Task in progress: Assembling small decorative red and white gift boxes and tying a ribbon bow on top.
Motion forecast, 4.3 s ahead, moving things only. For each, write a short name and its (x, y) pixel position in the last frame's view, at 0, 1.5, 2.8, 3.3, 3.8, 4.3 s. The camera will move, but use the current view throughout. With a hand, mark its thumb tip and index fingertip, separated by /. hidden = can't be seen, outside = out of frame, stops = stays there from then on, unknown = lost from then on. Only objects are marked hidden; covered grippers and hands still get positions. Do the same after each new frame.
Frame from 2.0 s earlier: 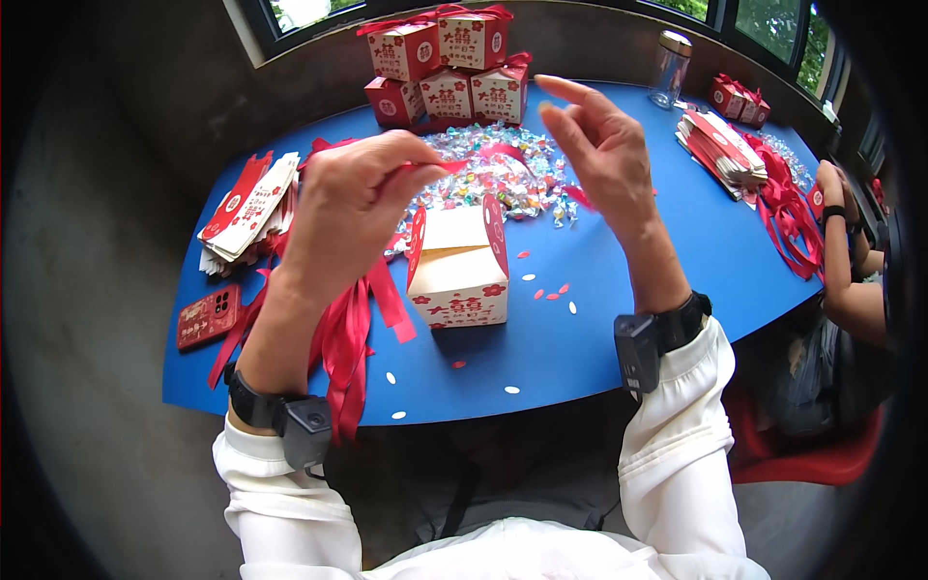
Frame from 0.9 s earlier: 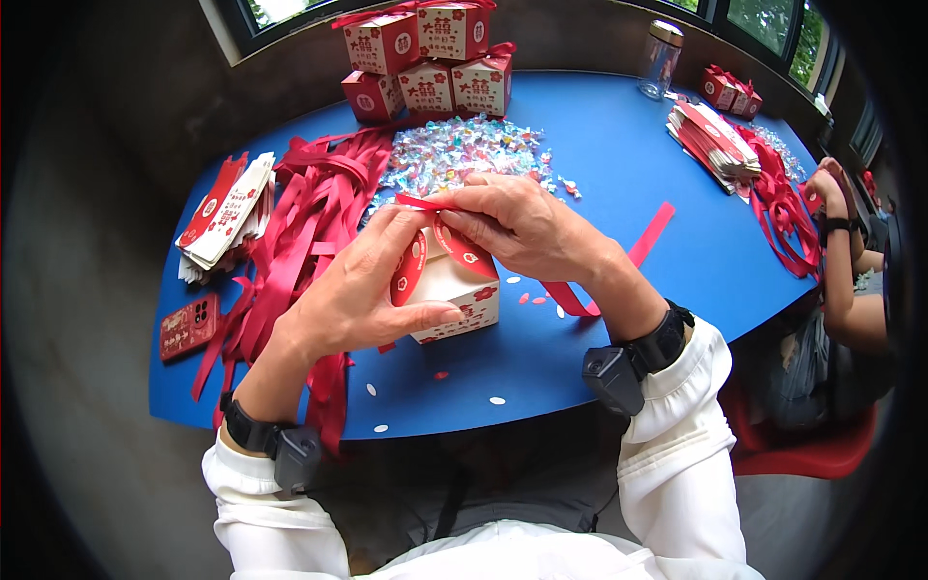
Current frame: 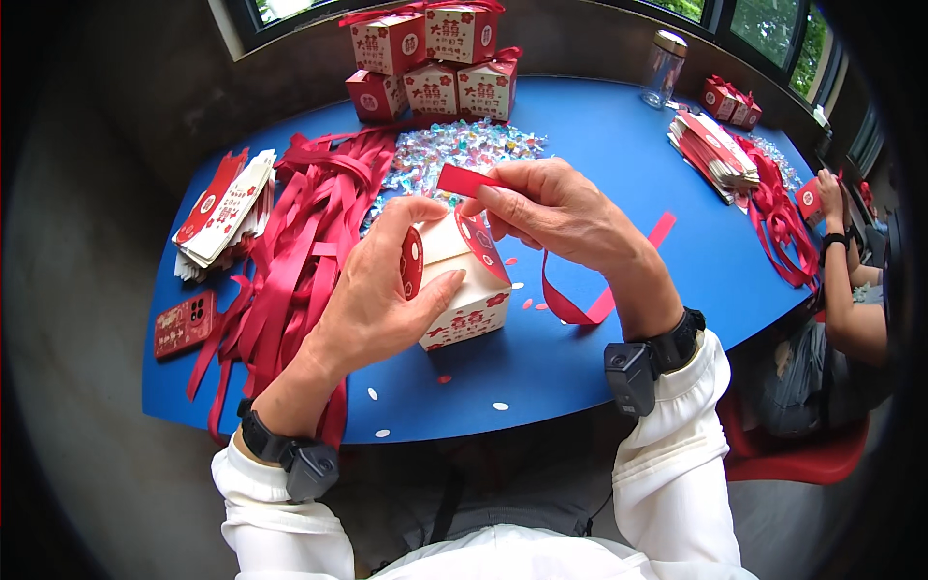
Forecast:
red satin ribbon: (563, 303) (594, 312) (584, 314) (576, 309) (565, 304) (474, 229)
left hand: (456, 275)/(442, 216) (489, 281)/(451, 222) (448, 224)/(456, 226) (450, 224)/(455, 224) (431, 237)/(435, 240) (374, 231)/(385, 228)
right hand: (476, 191)/(468, 215) (472, 214)/(518, 263) (465, 226)/(497, 262) (466, 222)/(477, 241) (448, 262)/(436, 205) (456, 240)/(457, 210)

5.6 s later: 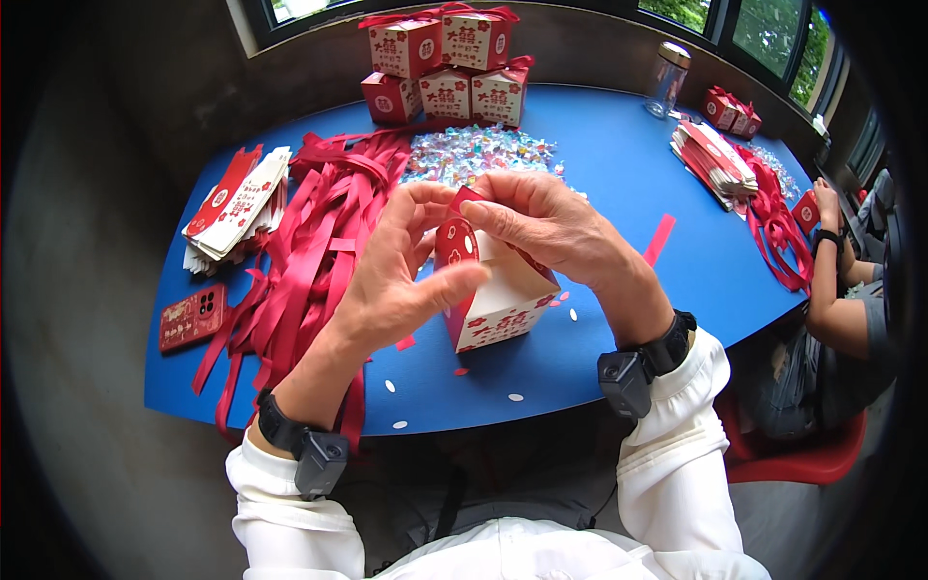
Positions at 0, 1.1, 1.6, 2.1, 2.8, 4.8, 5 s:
red and white gift box: (493, 287) (483, 295) stops
red satin ribbon: (536, 265) (477, 251) (480, 267) (482, 267) (482, 268) (475, 276) (467, 275)
left hand: (474, 256)/(458, 201) (460, 274)/(445, 242) (444, 255)/(442, 244) (445, 255)/(443, 241) (447, 253)/(446, 241) (482, 329)/(441, 218) (483, 327)/(433, 215)
right hand: (462, 198)/(463, 227) (456, 248)/(467, 268) (455, 250)/(462, 261) (457, 248)/(457, 253) (463, 249)/(455, 251) (450, 254)/(450, 250) (449, 254)/(442, 233)

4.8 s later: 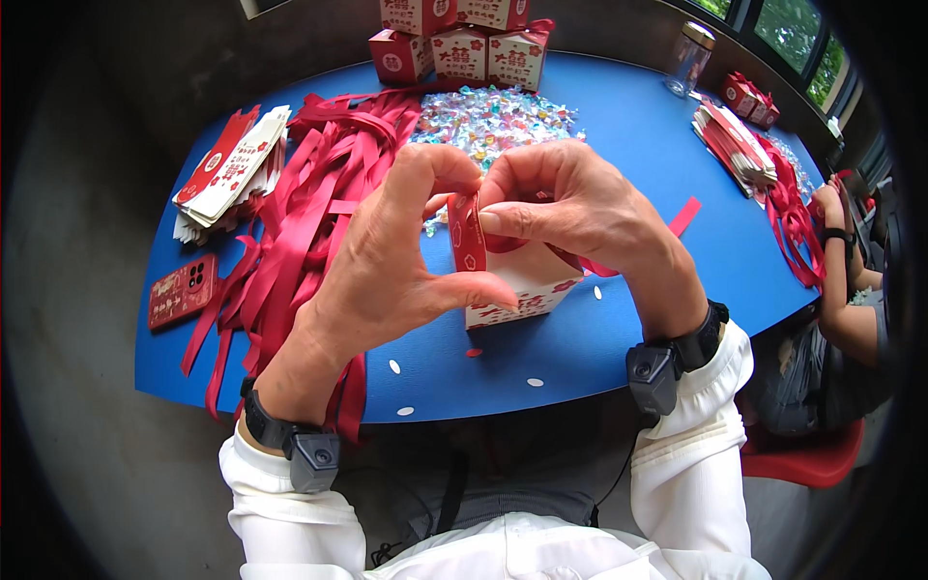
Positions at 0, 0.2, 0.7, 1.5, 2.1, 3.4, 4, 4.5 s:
red and white gift box: (516, 273) (509, 270) (502, 271) (497, 273) (500, 269) (511, 276) (513, 285) (517, 291)
red satin ribbon: (503, 242) (495, 240) (488, 236) (492, 235) (474, 217) (528, 224) (513, 239) (511, 237)
left hand: (511, 306)/(466, 169) (514, 304)/(456, 165) (455, 224)/(463, 207) (442, 210)/(441, 205) (354, 132)/(368, 141) (461, 186)/(452, 233) (472, 215)/(486, 226) (428, 176)/(486, 210)
right hand: (475, 214)/(474, 210) (473, 213)/(466, 188) (469, 214)/(472, 211) (473, 212)/(472, 206) (488, 237)/(479, 197) (533, 243)/(525, 208) (533, 251)/(518, 214) (530, 244)/(511, 221)

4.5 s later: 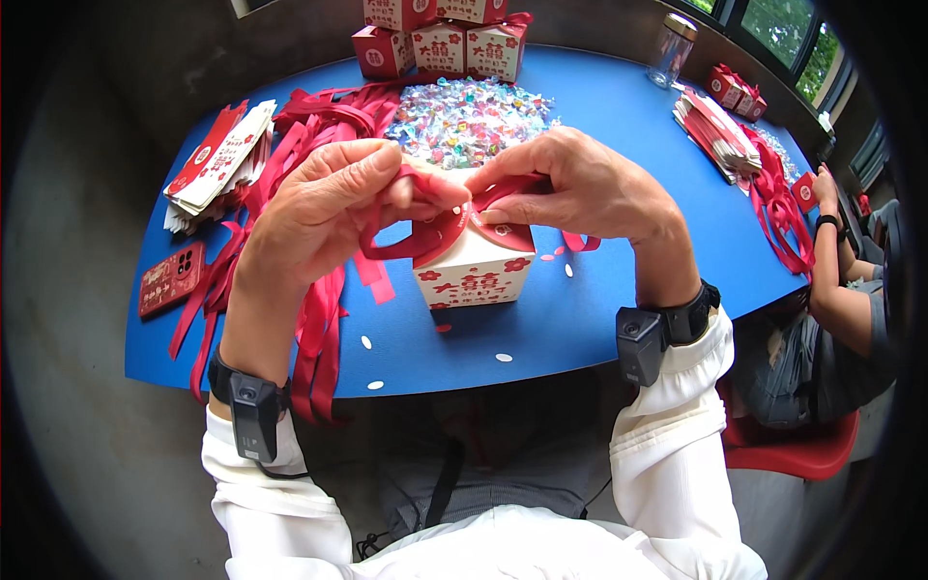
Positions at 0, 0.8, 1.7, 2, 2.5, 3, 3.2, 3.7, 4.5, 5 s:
red and white gift box: (471, 254) (476, 251) (474, 251) (477, 252) (477, 257) (474, 260) (474, 254) (477, 247) (475, 234) (473, 229)
red satin ribbon: (464, 203) (448, 190) (436, 184) (455, 231) (459, 243) (503, 194) (516, 185) (494, 174) (505, 153) (486, 142)
left hand: (380, 145)/(436, 176) (439, 180)/(455, 170) (367, 147)/(389, 72) (457, 233)/(454, 162) (441, 231)/(462, 217) (474, 169)/(465, 172) (478, 177)/(458, 171) (451, 170)/(443, 155) (457, 186)/(475, 179) (450, 168)/(474, 163)
right hand: (486, 212)/(470, 193) (457, 216)/(452, 178) (457, 217)/(458, 194) (455, 197)/(460, 184) (470, 188)/(472, 175) (456, 188)/(460, 135) (471, 124)/(470, 145) (470, 129)/(489, 185) (520, 111)/(515, 150) (476, 155)/(480, 159)

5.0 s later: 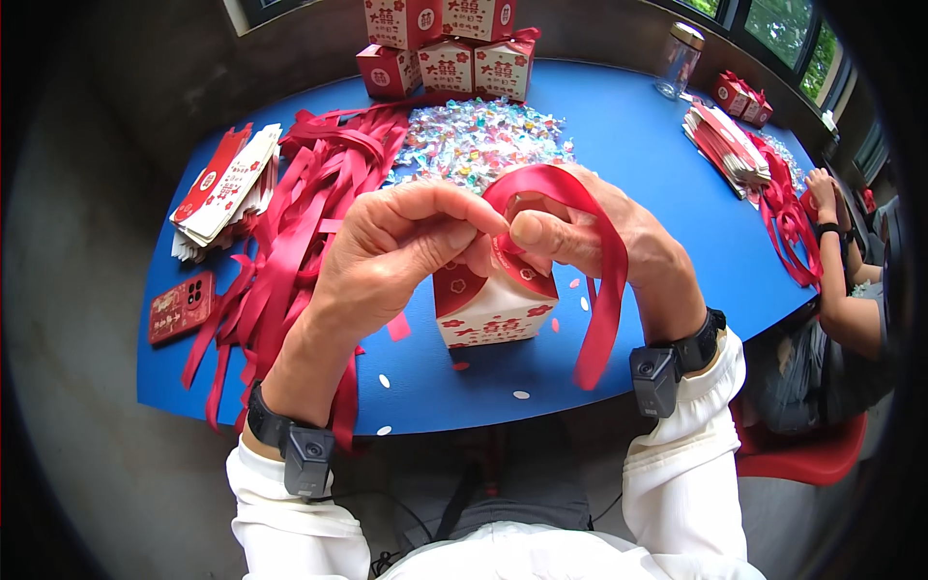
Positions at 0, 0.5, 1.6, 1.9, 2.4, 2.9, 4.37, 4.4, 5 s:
red and white gift box: (494, 290) (499, 275) (508, 285) (506, 284) (513, 281) (504, 276) (504, 270) (503, 269) (496, 269)
red satin ribbon: (508, 196) (517, 193) (533, 219) (531, 226) (519, 224) (512, 209) (502, 198) (500, 198) (489, 196)
left hand: (469, 226)/(495, 220) (471, 220)/(493, 221) (503, 246)/(517, 214) (515, 260)/(516, 219) (497, 248)/(498, 239) (490, 229)/(480, 221) (473, 244)/(480, 223) (473, 244)/(480, 223) (469, 209)/(466, 193)
right hand: (500, 218)/(498, 207) (523, 133)/(524, 234) (523, 131)/(469, 147) (521, 133)/(474, 122) (537, 131)/(472, 160) (518, 232)/(559, 297) (504, 232)/(508, 209) (506, 232)/(510, 210) (502, 229)/(491, 224)

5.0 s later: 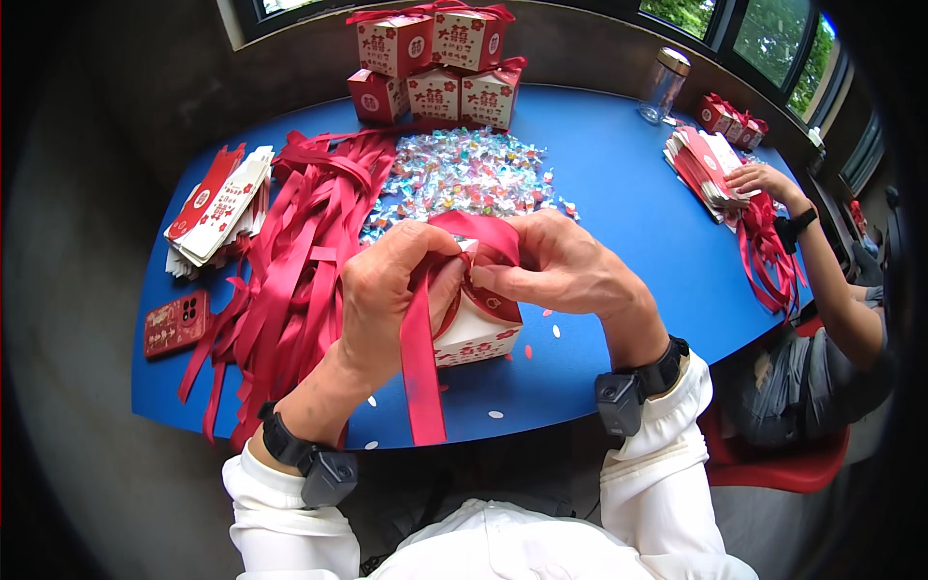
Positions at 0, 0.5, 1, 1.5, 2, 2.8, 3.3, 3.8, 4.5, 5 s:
red satin ribbon: (467, 246) (470, 253) (472, 256) (477, 265) (474, 266) (471, 270) (472, 287) stops
left hand: (449, 258)/(446, 246) (456, 264)/(452, 250) (460, 265)/(459, 250) (466, 269)/(462, 261) (465, 272)/(460, 264) (447, 270)/(444, 262) (435, 292)/(429, 285) (425, 298)/(419, 290) (358, 240)/(373, 246) (457, 287)/(428, 283)
right hand: (477, 277)/(469, 270) (477, 269)/(462, 259) (480, 265)/(467, 247) (511, 206)/(503, 189) (551, 199)/(517, 132) (492, 267)/(493, 256) (514, 274)/(519, 268) (522, 268)/(527, 264) (518, 280)/(518, 266) (499, 284)/(506, 264)

